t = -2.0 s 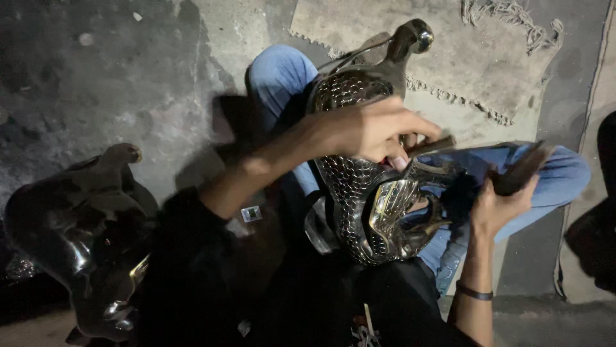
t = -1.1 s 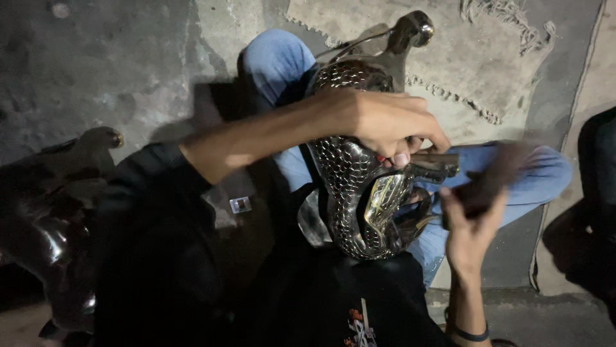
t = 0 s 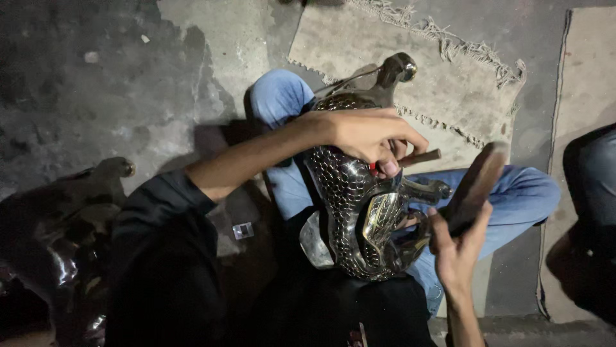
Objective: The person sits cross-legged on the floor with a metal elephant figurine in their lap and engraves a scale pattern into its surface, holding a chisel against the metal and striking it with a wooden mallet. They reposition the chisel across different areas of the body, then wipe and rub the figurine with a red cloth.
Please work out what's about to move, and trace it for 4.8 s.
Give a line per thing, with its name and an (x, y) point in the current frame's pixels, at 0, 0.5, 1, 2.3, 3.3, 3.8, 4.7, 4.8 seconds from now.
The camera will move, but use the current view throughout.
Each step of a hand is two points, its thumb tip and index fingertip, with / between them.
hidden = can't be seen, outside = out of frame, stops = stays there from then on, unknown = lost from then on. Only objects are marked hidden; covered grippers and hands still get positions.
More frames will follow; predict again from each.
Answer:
metal chisel: (412, 160) (413, 174) (408, 155) (372, 138) (402, 151) (366, 136) (368, 147) (364, 141)
flat wooden mallet: (475, 191) (460, 191) (481, 158) (421, 100) (437, 132) (508, 149) (381, 119) (399, 83)
left hand: (397, 177)/(423, 167) (395, 181)/(417, 177) (386, 165)/(413, 144) (364, 157)/(369, 135) (377, 166)/(396, 141) (368, 155)/(373, 130) (357, 154)/(363, 137) (357, 158)/(361, 151)
right hand: (436, 214)/(468, 196) (445, 201)/(476, 179) (457, 190)/(471, 156) (454, 116)/(429, 95) (445, 162)/(449, 116) (465, 166)/(494, 151) (435, 124)/(395, 89) (430, 103)/(412, 52)

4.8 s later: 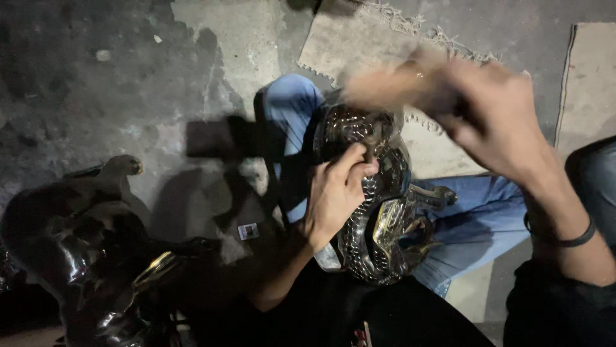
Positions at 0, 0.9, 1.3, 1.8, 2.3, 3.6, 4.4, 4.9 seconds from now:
engraved metal elephant figurine: (375, 188) (367, 184) (363, 179) (356, 186) stops
metal chisel: (372, 147) (361, 163) (363, 168) (370, 164) (400, 161) (417, 167) (410, 173) (422, 171)
flat wooden mallet: (409, 92) (509, 187) (466, 136) (394, 139) (501, 128) (508, 163) (475, 155) (536, 193)
left hand: (365, 163)/(368, 156) (375, 181)/(371, 175) (382, 180)/(375, 168) (377, 172)/(373, 157) (390, 177)/(403, 153) (399, 176)/(429, 156) (392, 182)/(422, 162) (406, 184)/(444, 157)
right hand: (438, 112)/(423, 62) (476, 200)/(490, 197) (475, 165)/(496, 146) (462, 152)/(421, 110) (459, 166)/(488, 129) (443, 184)/(484, 156) (461, 187)/(481, 162) (465, 195)/(506, 179)

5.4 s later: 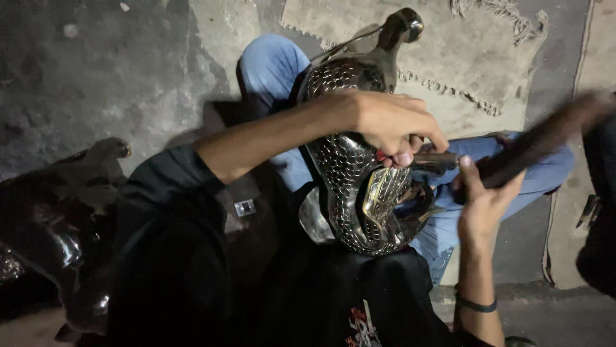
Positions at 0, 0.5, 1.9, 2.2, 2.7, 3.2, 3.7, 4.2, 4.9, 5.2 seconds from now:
metal chisel: (427, 158) (426, 143) (419, 153) (414, 160) (414, 155) (424, 153) (423, 151) (419, 153) (410, 162) (435, 117)
flat wooden mallet: (534, 147) (486, 162) (463, 187) stops
small red-tipped tool: (380, 154) hidden (304, 36) (283, 37) (282, 35) (273, 42) (267, 51) (266, 46) (262, 43) (257, 41)
left hand: (401, 161)/(440, 156) (399, 155)/(433, 134) (292, 32)/outside (279, 14)/outside (273, 8)/outside (254, 26)/(259, 29) (253, 23)/(260, 30) (251, 21)/(257, 26) (245, 25)/(251, 26) (239, 24)/(247, 25)
right hand: (461, 162)/(495, 152) (448, 169)/(482, 129) (394, 146)/(406, 146) (390, 154)/(427, 154) (394, 152)/(406, 146) (392, 148)/(400, 147) (391, 146)/(400, 147) (388, 150)/(395, 154) (380, 162)/(387, 164) (410, 124)/(414, 121)

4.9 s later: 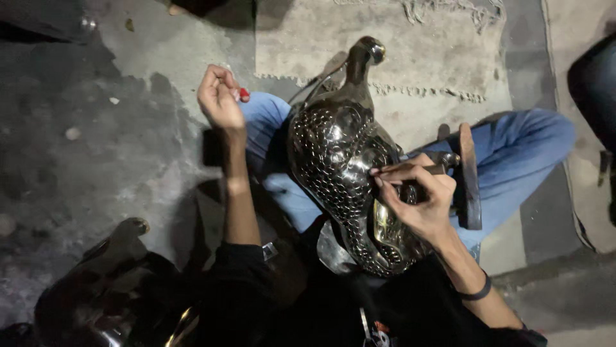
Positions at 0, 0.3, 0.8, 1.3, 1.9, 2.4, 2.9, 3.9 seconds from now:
metal chisel: (412, 172) (423, 122) (385, 113) (379, 111) (374, 113) (376, 112) (376, 116) (380, 124)
small red-tipped tool: (244, 94) (238, 94) (239, 91) (235, 91) (232, 92) (232, 92) (230, 95) (225, 95)
left hand: (224, 83)/(230, 83) (218, 84)/(226, 83) (222, 86)/(229, 78) (217, 84)/(225, 77) (211, 79)/(222, 75) (214, 84)/(221, 77) (210, 84)/(221, 78) (206, 87)/(216, 83)
right hand: (384, 178)/(391, 178) (402, 134)/(405, 131) (376, 136)/(372, 128) (375, 132)/(371, 127) (367, 138)/(364, 132) (369, 138)/(364, 133) (371, 141)/(365, 137) (372, 149)/(369, 142)

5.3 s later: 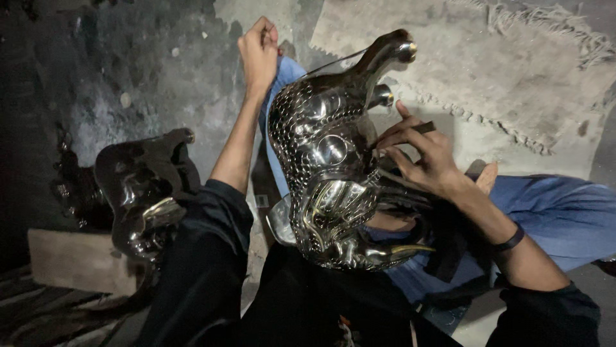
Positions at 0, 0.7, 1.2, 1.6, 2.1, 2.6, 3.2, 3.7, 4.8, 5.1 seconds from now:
metal chisel: (404, 136) (419, 131) (427, 157) (359, 154) (334, 106) (329, 101) (327, 87) (348, 95) (418, 200) (417, 206)
flat wooden mallet: (467, 217) (467, 217) (467, 217) (467, 217) (488, 231) (560, 230) outside outside (490, 221) (510, 258)
small red-tipped tool: (279, 51) (283, 51) (302, 82) (328, 125) (330, 139) (327, 136) (327, 119) hidden (380, 176) (379, 176)
left hand: (265, 35)/(275, 33) (271, 39)/(278, 36) (292, 37)/(301, 31) (343, 168)/(360, 135) (338, 114)/(351, 109) (337, 123)/(343, 113) (337, 110)/(338, 94) (348, 119)/(354, 110) (390, 192)/(416, 210) (385, 198)/(401, 209)
right hand: (387, 147)/(384, 145) (399, 143)/(400, 136) (424, 162)/(447, 136) (372, 181)/(372, 152) (515, 201)/(550, 191) (570, 230)/(566, 227) (574, 237)/(600, 248) (577, 231)/(591, 237) (466, 230)/(494, 242) (468, 241)/(530, 249)

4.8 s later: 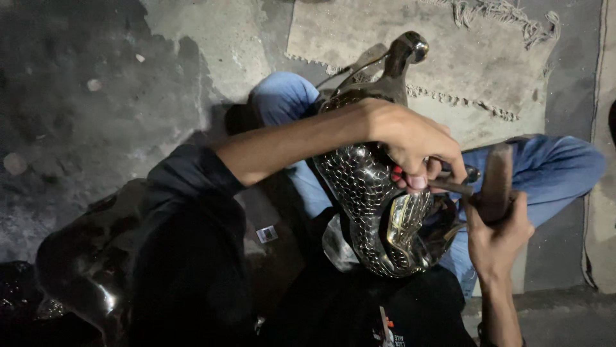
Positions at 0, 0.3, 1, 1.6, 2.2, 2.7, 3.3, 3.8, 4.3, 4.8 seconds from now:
metal chisel: (443, 185) (443, 191) (443, 177) (432, 140) (403, 118) (381, 121) (352, 131) (326, 125) (358, 133) (362, 146)
flat wooden mallet: (496, 185) (528, 210) (505, 208) (508, 171) (495, 70) (415, 92) (431, 69) (541, 157) (521, 100) (398, 70)
small red-tipped tool: (397, 173) (396, 173) (395, 172) hidden hidden hidden hidden (349, 147) hidden hidden
left hand: (414, 185)/(442, 194) (410, 192)/(427, 198) (420, 180)/(462, 179) (411, 152)/(435, 125) (394, 139)/(405, 111) (379, 135)/(379, 117) (369, 141)/(363, 136) (346, 138)/(339, 125) (373, 146)/(367, 140) (378, 149)/(367, 144)
right hand: (469, 197)/(493, 200) (480, 207)/(527, 197) (465, 209)/(508, 178) (477, 188)/(501, 134) (485, 133)/(467, 86) (453, 101)/(418, 53) (445, 104)/(445, 43) (507, 157)/(518, 162) (476, 118)/(518, 79) (433, 80)/(427, 52)

